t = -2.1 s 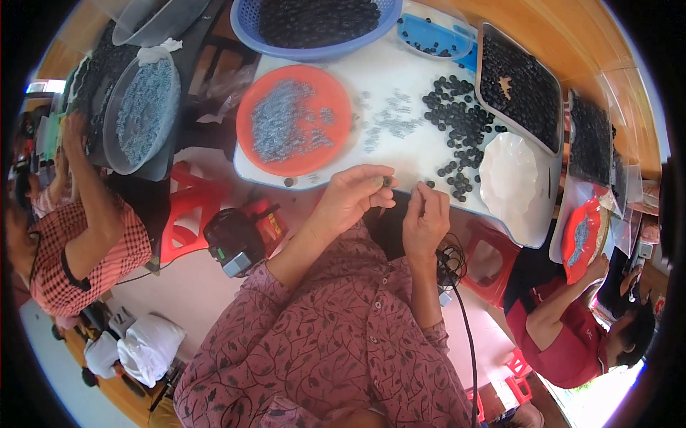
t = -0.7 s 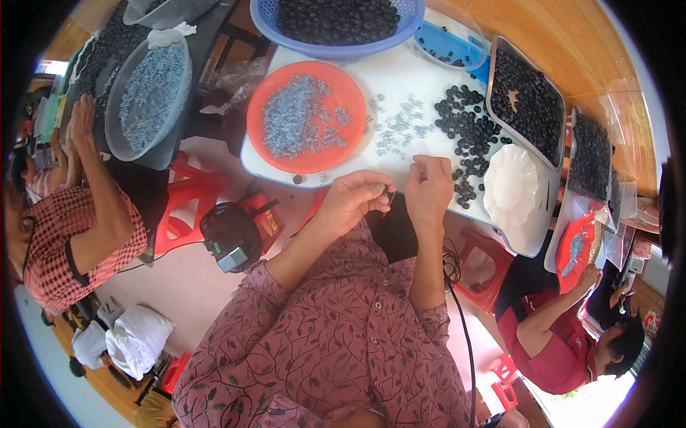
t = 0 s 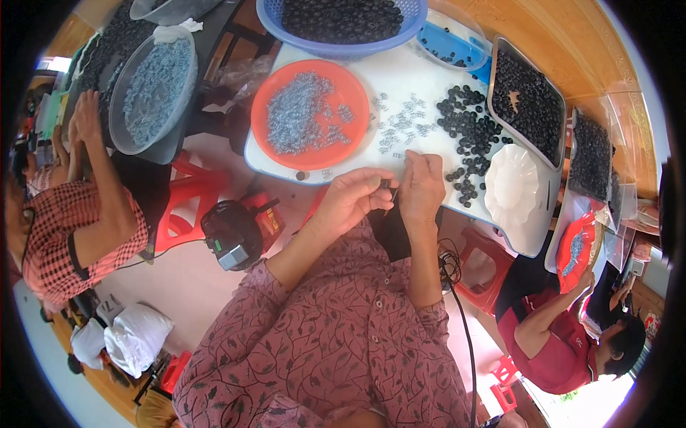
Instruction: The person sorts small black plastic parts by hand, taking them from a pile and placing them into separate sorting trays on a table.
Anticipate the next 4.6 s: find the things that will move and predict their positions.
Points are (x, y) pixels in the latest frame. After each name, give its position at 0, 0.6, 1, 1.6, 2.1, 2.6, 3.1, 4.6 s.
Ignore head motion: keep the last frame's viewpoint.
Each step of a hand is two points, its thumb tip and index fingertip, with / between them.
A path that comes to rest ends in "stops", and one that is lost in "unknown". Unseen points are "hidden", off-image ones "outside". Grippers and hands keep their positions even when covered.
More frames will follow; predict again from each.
small round black plastic part: (386, 184) (389, 185) (394, 188) (398, 195) (401, 205) (399, 203) (399, 201) (409, 200)
small silvery metal insert: hidden (397, 181) (397, 185) (401, 194) (428, 190) (428, 190) (428, 190) (412, 197)
left hand: (374, 180)/(388, 173) (378, 183)/(389, 173) (385, 186)/(393, 177) (388, 191)/(400, 184) (394, 201)/(404, 196) (391, 197)/(402, 193) (390, 194)/(402, 192) (396, 195)/(409, 191)
right hand: (409, 163)/(411, 153) (406, 189)/(403, 182) (403, 193)/(401, 184) (405, 197)/(406, 194) (430, 202)/(435, 199) (442, 194)/(446, 184) (439, 193)/(443, 183) (411, 207)/(417, 202)

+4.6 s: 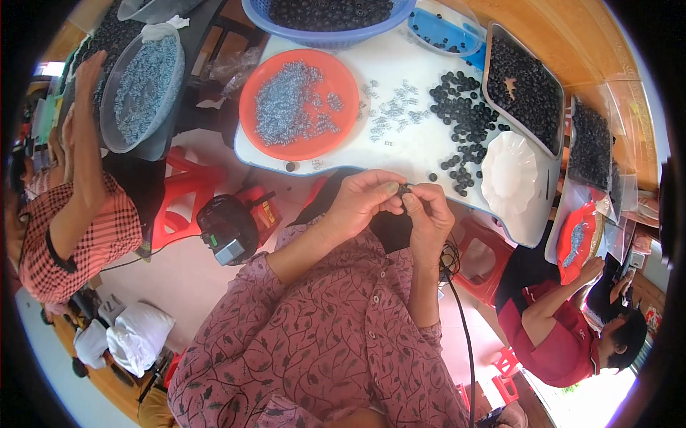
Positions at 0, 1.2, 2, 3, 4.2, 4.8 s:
right hand: (405, 196)/(411, 191) (407, 197)/(410, 192) (404, 198)/(410, 194) (391, 196)/(395, 186) (407, 200)/(410, 189) (401, 196)/(404, 186)

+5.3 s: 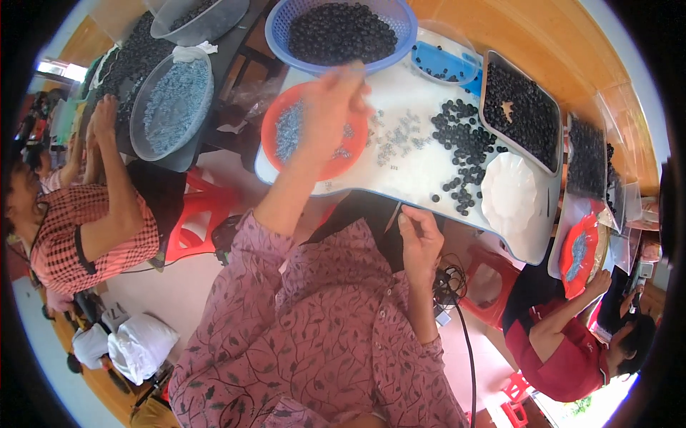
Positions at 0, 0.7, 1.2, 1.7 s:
left hand: (365, 73)/(366, 77) (370, 156)/(372, 149) (415, 197)/(415, 190) (432, 201)/(433, 190)
right hand: (404, 217)/(405, 208) (397, 175)/(400, 167) (423, 214)/(429, 210) (438, 226)/(443, 223)

